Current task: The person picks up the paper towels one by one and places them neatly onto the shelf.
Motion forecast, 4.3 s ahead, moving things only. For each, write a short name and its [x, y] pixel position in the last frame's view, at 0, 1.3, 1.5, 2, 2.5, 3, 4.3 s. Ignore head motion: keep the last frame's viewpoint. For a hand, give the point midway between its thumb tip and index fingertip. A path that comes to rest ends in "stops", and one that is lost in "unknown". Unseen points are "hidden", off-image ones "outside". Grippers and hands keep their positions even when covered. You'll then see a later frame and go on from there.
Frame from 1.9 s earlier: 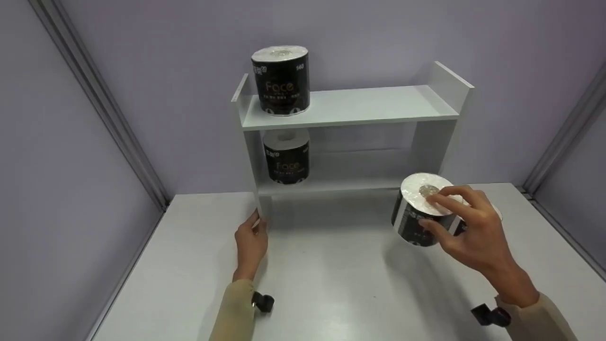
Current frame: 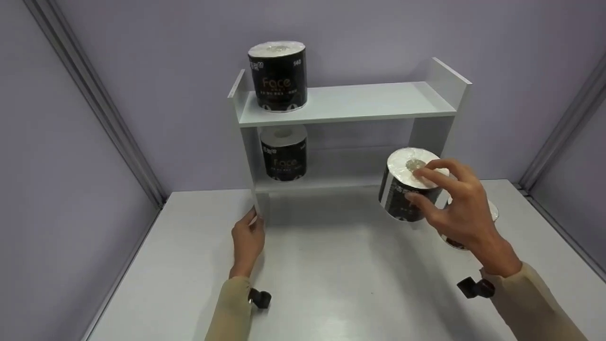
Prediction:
black-wrapped paper roll: hidden [404, 173] [404, 171] [399, 165] [393, 162] stops

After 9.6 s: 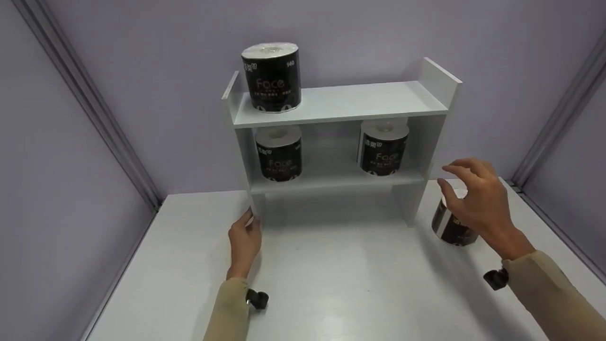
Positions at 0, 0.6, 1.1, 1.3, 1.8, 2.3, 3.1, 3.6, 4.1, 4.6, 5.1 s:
right hand: [441, 175] [455, 184] [463, 192] [464, 196] [465, 205] [465, 210] [457, 213] [457, 211] [458, 210] [460, 207] [462, 203]

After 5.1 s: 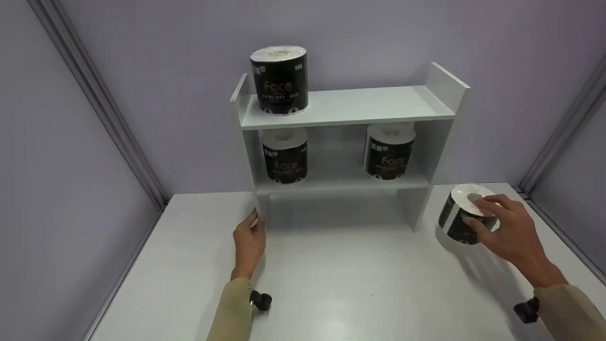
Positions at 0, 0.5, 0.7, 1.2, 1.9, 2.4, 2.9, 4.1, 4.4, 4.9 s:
black-wrapped paper roll: [468, 214] [469, 210] [470, 210] [471, 207] [470, 205] [471, 203] [469, 202] [461, 198] [460, 197] [455, 195]
right hand: [468, 209] [469, 205] [470, 204] [471, 202] [471, 200] [472, 198] [470, 197] [462, 192] [460, 192] [457, 190]

